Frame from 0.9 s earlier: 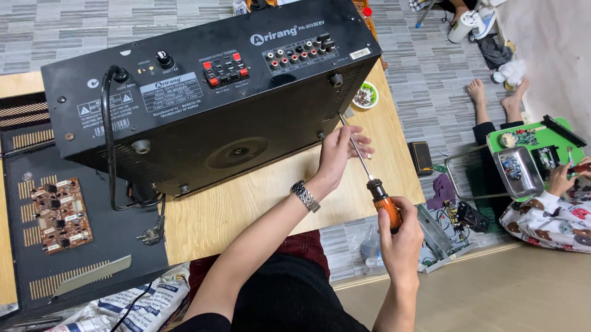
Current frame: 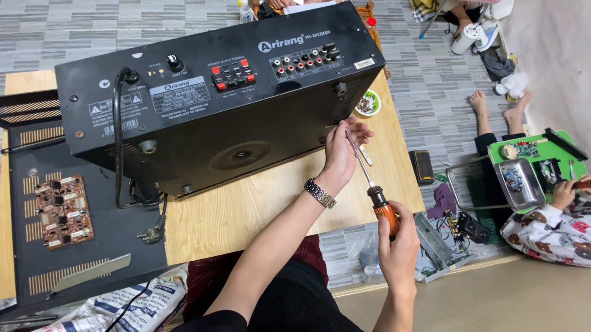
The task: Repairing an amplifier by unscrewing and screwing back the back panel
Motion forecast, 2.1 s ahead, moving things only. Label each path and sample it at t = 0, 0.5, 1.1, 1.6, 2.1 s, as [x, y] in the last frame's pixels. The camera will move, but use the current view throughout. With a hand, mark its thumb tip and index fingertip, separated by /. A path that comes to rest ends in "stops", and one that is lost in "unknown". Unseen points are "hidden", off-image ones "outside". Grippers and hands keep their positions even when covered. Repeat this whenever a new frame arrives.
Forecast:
orange-handled screwdriver: [377, 196] [377, 196] [384, 199] [388, 203] [399, 204]
right hand: [386, 218]/[391, 204] [382, 219]/[391, 205] [389, 220]/[398, 208] [398, 223]/[404, 212] [409, 225]/[415, 215]

